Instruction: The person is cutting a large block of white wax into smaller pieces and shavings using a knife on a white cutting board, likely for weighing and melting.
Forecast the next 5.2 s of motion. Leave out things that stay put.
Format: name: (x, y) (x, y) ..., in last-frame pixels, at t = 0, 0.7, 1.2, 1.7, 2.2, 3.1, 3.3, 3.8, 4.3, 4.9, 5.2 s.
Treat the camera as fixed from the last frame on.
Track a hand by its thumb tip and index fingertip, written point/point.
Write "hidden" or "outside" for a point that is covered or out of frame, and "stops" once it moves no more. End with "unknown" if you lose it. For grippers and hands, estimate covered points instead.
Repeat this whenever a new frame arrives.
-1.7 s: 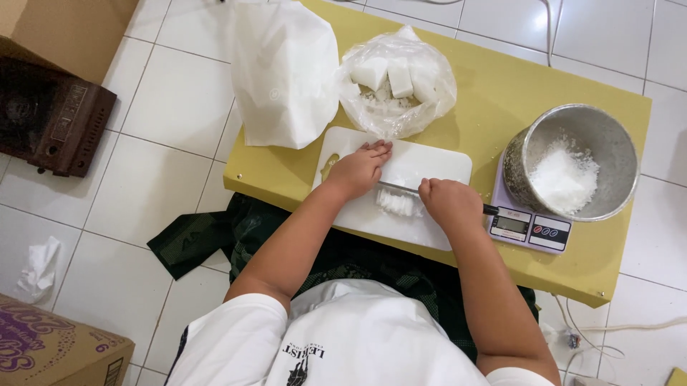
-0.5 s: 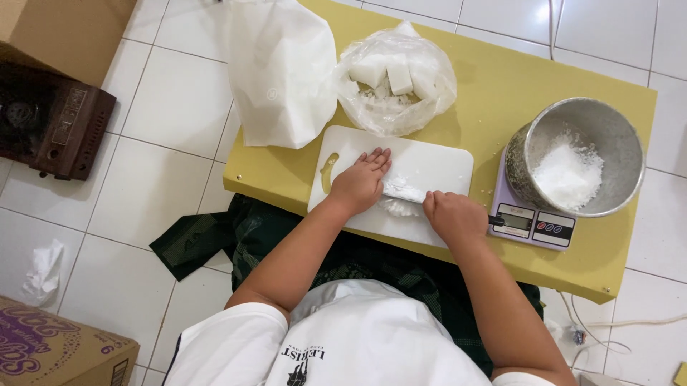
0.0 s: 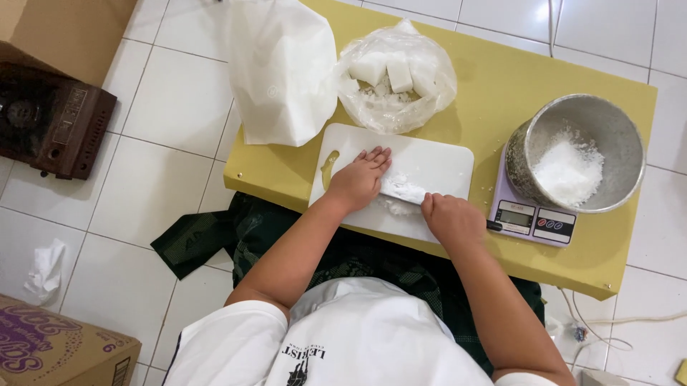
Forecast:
black-handled kitchen knife: (420, 203) (421, 206) (422, 204) (415, 221) (420, 207) (423, 204) (419, 207) (418, 203) (415, 210) stops
left hand: (377, 178)/(391, 163) (372, 181)/(382, 162) (370, 174)/(382, 152) (369, 201)/(365, 205) (382, 199)/(374, 197) (380, 178)/(385, 160) (378, 178)/(384, 161) stops
right hand: (429, 196)/(440, 208) (429, 199)/(442, 211) (429, 194)/(440, 211) (414, 235)/(426, 243) (420, 219)/(433, 226) (421, 209)/(441, 213) (427, 201)/(440, 215) (426, 196)/(436, 208) (421, 207)/(434, 218) stops

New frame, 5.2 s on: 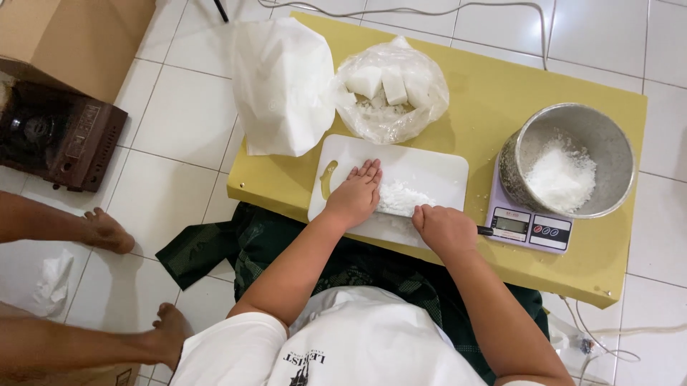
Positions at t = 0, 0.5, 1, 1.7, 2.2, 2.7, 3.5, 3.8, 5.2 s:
black-handled kitchen knife: (413, 218) (413, 216) (414, 213) (413, 211) (413, 236) (438, 210) (459, 204) (462, 205) (443, 209)
pile of chopped white wax: (400, 200) (400, 200) (400, 200) (400, 200) (400, 200) (401, 203) (391, 190) (395, 190) (403, 198)
left hand: (377, 192)/(382, 173) (377, 191)/(382, 172) (377, 190)/(383, 173) (377, 189)/(383, 172) (372, 193)/(374, 173) (367, 185)/(368, 166) (437, 224)/(441, 201) (442, 242)/(449, 220) (397, 194)/(398, 173)
right hand: (416, 209)/(430, 222) (416, 209)/(430, 220) (420, 208)/(432, 216) (420, 205)/(429, 214) (419, 233)/(430, 241) (442, 200)/(452, 224) (454, 210)/(465, 221) (458, 209)/(469, 223) (442, 216)/(451, 223)

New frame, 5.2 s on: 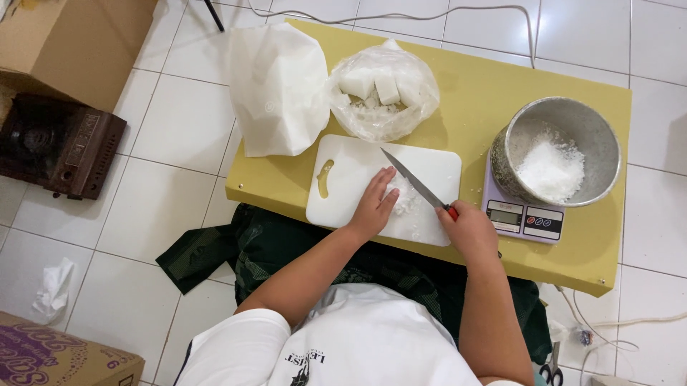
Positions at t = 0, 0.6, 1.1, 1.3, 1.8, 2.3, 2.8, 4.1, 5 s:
black-handled kitchen knife: (440, 204) (420, 218) (423, 220) (421, 217) (418, 216) (417, 216) (416, 219) (419, 205) (418, 201)
left hand: (395, 190)/(395, 171) (375, 184)/(373, 169) (383, 188)/(381, 171) (378, 186)/(380, 170) (379, 184)/(381, 170) (380, 187)/(382, 172) (380, 187)/(383, 172) (379, 171)/(384, 159) (380, 173)/(384, 161)
right hand: (439, 211)/(448, 218) (432, 208)/(447, 225) (428, 209)/(441, 222) (433, 211)/(439, 216) (423, 208)/(434, 218) (423, 209)/(433, 218) (422, 210)/(435, 221) (430, 200)/(436, 207) (422, 189)/(432, 201)

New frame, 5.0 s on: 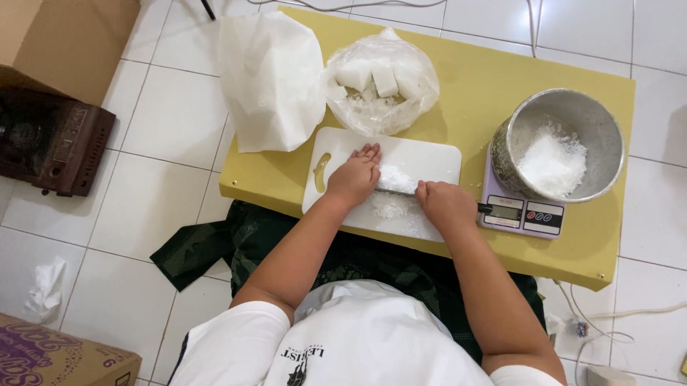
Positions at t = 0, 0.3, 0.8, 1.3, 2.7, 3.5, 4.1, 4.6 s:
right hand: (419, 184)/(429, 195) (432, 193)/(429, 193) (419, 189)/(425, 209) (423, 188)/(428, 204) (421, 183)/(435, 192) (422, 176)/(435, 189) (416, 187)/(428, 198) (417, 184)/(429, 199)

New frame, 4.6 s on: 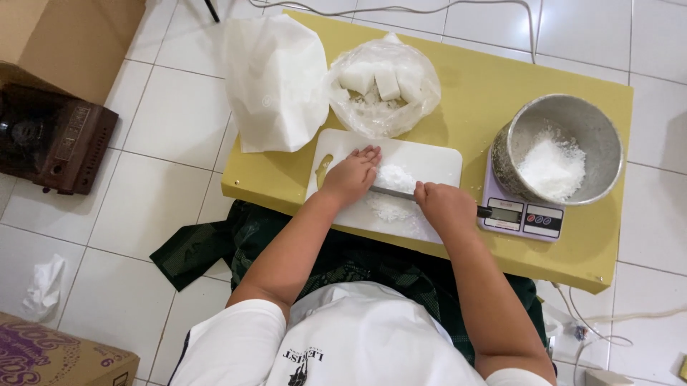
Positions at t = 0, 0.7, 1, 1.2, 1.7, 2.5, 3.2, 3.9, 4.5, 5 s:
black-handled kitchen knife: (414, 197) (437, 191) (424, 235) (417, 233) (423, 195) stops
left hand: (374, 169)/(382, 156) (383, 190)/(391, 171) (369, 212)/(369, 202) (373, 223)/(369, 214) (377, 165)/(377, 152) (376, 171)/(381, 154) (376, 170)/(379, 154) (377, 166)/(379, 151) stops
right hand: (418, 186)/(430, 201) (448, 184)/(453, 206) (427, 224)/(440, 242) (420, 220)/(431, 241) (429, 182)/(439, 201) (432, 186)/(439, 196) (427, 187)/(435, 201) (428, 185)/(434, 198) (428, 185)/(430, 196) (428, 190)/(428, 200)

